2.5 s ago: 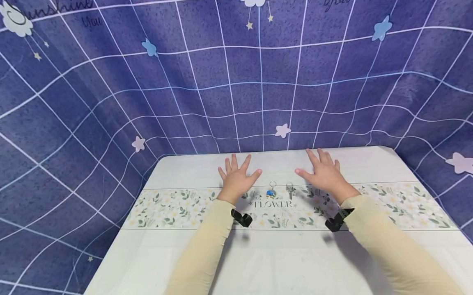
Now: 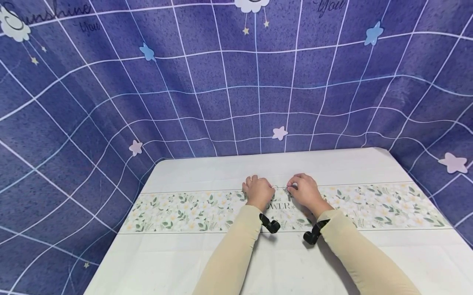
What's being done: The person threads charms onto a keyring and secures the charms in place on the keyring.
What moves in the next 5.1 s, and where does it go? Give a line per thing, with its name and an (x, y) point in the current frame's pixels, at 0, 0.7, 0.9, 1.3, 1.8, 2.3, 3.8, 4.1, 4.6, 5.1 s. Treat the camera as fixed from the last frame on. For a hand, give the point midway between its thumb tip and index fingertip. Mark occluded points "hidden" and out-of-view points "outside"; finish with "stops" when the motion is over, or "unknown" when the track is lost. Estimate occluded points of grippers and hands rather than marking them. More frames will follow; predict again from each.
silver key on keyring: (289, 193) (288, 189) (287, 188) (287, 188) (288, 187) (286, 186) (282, 185) stops
right hand: (284, 188) (283, 187) (284, 186) (284, 184) (284, 183) (282, 184) (279, 182) stops

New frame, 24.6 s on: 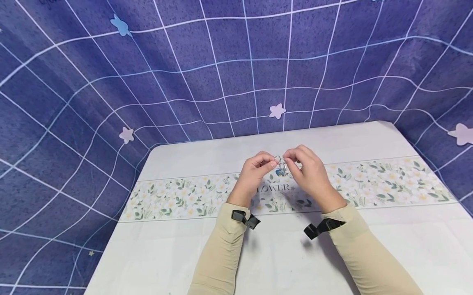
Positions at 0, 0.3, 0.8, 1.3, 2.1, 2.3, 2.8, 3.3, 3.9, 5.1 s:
blue charm with metal ring: (279, 170) (279, 170) (275, 170) (276, 167) (273, 168) (272, 168) (272, 167) (273, 169) (279, 168) (287, 178)
silver key on keyring: (284, 168) (283, 168) (281, 168) (280, 167) (279, 165) (280, 162) (282, 154) (279, 151) (278, 148) (286, 160)
left hand: (271, 163) (271, 162) (270, 163) (269, 160) (265, 159) (263, 159) (261, 159) (264, 161) (270, 159) (240, 160)
right hand: (281, 158) (279, 159) (277, 161) (276, 166) (277, 166) (278, 163) (282, 155) (279, 139) (276, 135) (283, 150)

